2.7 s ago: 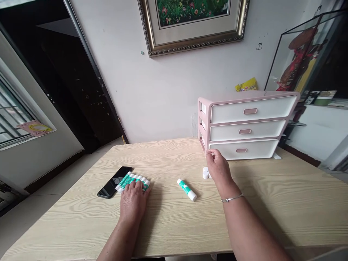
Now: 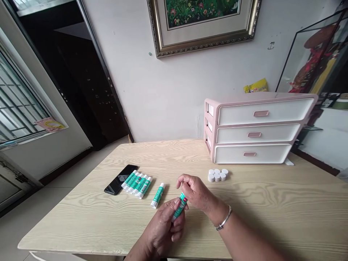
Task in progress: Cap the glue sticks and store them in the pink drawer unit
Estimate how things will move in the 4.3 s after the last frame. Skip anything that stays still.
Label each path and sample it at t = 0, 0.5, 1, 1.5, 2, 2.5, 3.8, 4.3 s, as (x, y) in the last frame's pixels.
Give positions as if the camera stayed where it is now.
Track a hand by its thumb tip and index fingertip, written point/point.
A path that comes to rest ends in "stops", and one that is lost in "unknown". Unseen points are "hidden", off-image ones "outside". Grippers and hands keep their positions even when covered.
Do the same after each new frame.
green and white glue stick: (180, 206) (154, 188) (158, 192) (158, 191) (159, 195) (161, 195) (160, 200) (162, 205)
green and white glue stick: (158, 195) (158, 195) (158, 195) (158, 195) (158, 195) (164, 195) (170, 193) (169, 187)
bunch of green and white glue sticks: (136, 183) (136, 183) (136, 183) (136, 183) (138, 182) (140, 182) (152, 187) (157, 190)
white glue stick cap: hidden (214, 163) (224, 170) (233, 176) (229, 178) stops
left hand: (178, 199)/(186, 211) (156, 190)/(154, 190) (155, 190)/(154, 189) (157, 191)/(156, 189) (141, 181)/(135, 175) (147, 180)/(141, 174) (161, 193)/(155, 174) (167, 196)/(164, 177)
right hand: (186, 180)/(181, 183) (218, 159)/(213, 158) (225, 155)/(227, 154) (234, 179)/(231, 171) (202, 188)/(200, 175) (147, 214)/(151, 192) (178, 200)/(170, 184) (172, 191)/(167, 178)

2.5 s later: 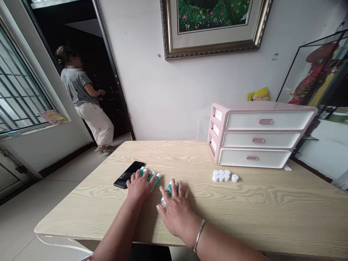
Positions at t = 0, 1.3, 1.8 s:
green and white glue stick: (168, 191) (166, 196) (169, 200)
green and white glue stick: (176, 189) (181, 188) (179, 183)
bunch of green and white glue sticks: (150, 178) (162, 183) (167, 185)
left hand: (155, 176)/(148, 170) (169, 189)/(163, 171) (176, 192)/(172, 174)
right hand: (158, 207)/(160, 187) (186, 196)/(178, 181) (180, 187)/(175, 176)

